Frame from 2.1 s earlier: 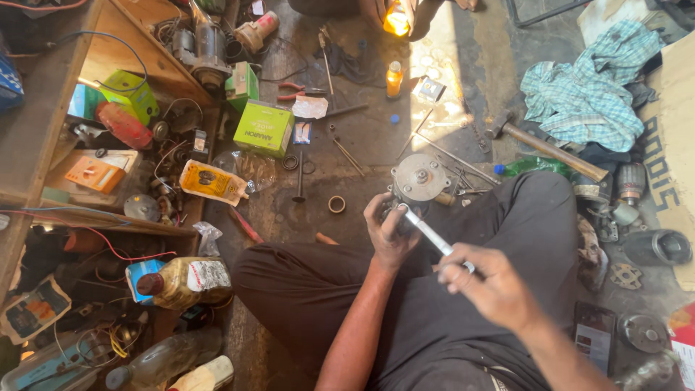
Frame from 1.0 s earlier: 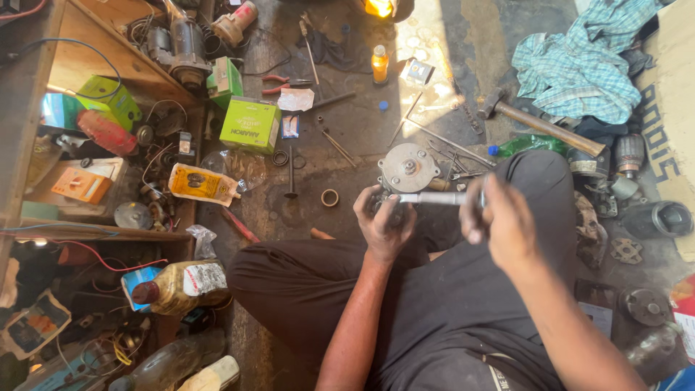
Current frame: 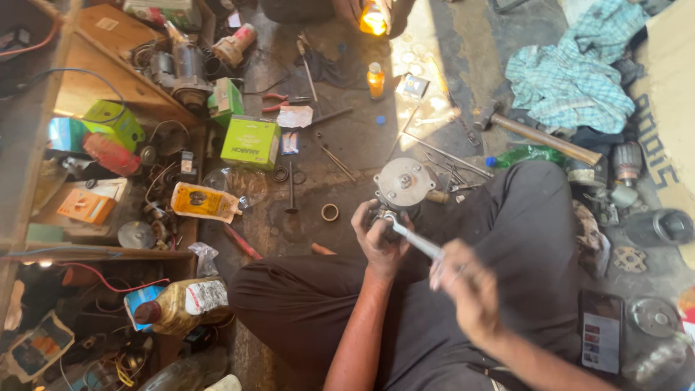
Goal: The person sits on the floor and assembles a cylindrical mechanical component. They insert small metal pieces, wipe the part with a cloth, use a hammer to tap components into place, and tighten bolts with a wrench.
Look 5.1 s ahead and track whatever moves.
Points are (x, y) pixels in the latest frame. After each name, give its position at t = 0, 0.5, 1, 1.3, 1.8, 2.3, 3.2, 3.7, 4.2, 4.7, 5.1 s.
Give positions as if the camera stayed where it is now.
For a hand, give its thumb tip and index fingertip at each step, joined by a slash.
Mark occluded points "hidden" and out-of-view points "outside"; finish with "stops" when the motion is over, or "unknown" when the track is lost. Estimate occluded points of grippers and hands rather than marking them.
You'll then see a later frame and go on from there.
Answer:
silver ring wrench: (424, 244) (435, 207) (411, 254) (438, 209) (414, 250) (421, 238) (412, 248) (434, 211) (432, 231) (416, 255) (436, 220)
right hand: (441, 271)/(439, 269) (488, 191)/(468, 209) (412, 295)/(409, 290) (489, 206)/(477, 204) (433, 296)/(425, 295) (441, 276)/(437, 273) (423, 295)/(418, 292) (487, 211)/(475, 212) (479, 245)/(466, 263) (424, 307)/(418, 293) (481, 227)/(470, 240)

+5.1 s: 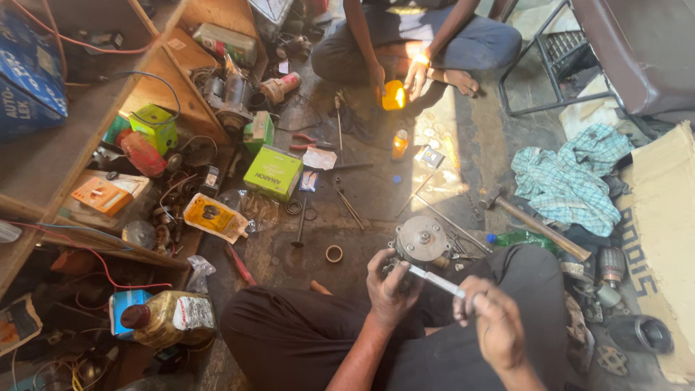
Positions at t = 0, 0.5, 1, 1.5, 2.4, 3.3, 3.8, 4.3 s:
silver ring wrench: (441, 282) (414, 312) (441, 267) (430, 293) (444, 270) (442, 277) (430, 291) (439, 280)
right hand: (483, 297)/(471, 308) (419, 366)/(415, 358) (496, 272)/(481, 270) (469, 311)/(452, 332) (496, 279)/(480, 273) (486, 286)/(476, 283) (465, 313)/(452, 327) (462, 306)/(455, 308)

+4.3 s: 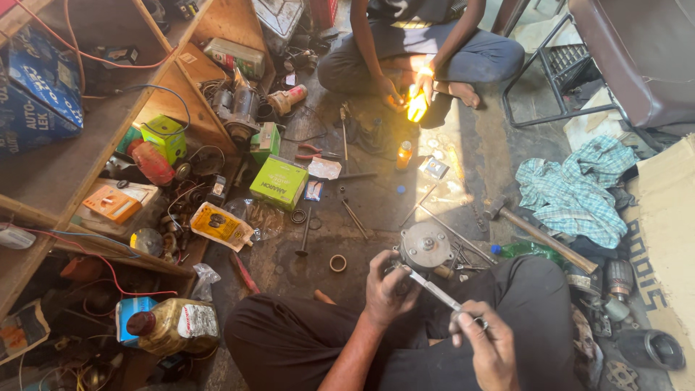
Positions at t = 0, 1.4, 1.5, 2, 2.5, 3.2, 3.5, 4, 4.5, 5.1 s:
silver ring wrench: (441, 294) (418, 305) (426, 298) (413, 306) (443, 272) (425, 299) (446, 275) (423, 304) (433, 301) (447, 281)
right hand: (464, 321)/(457, 323) (427, 350)/(418, 353) (453, 333)/(437, 340) (420, 345)/(414, 343) (496, 274)/(476, 274) (453, 326)/(439, 340) (489, 284)/(478, 277) (441, 347)/(430, 351) (453, 333)/(443, 334) (499, 284)/(479, 289)

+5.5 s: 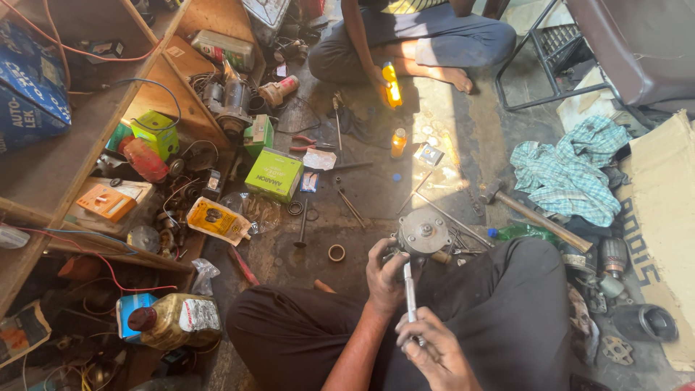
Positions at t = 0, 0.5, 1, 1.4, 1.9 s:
silver ring wrench: (410, 296) (441, 267) (411, 298) (428, 297) (434, 213)
left hand: (420, 263)/(403, 255) (420, 266)/(403, 258) (419, 262)/(402, 254) (419, 269)/(401, 250) (399, 293)/(374, 275)
right hand: (410, 350)/(405, 348) (487, 260)/(475, 273) (401, 340)/(403, 338) (443, 320)/(435, 337) (419, 244)/(443, 255)

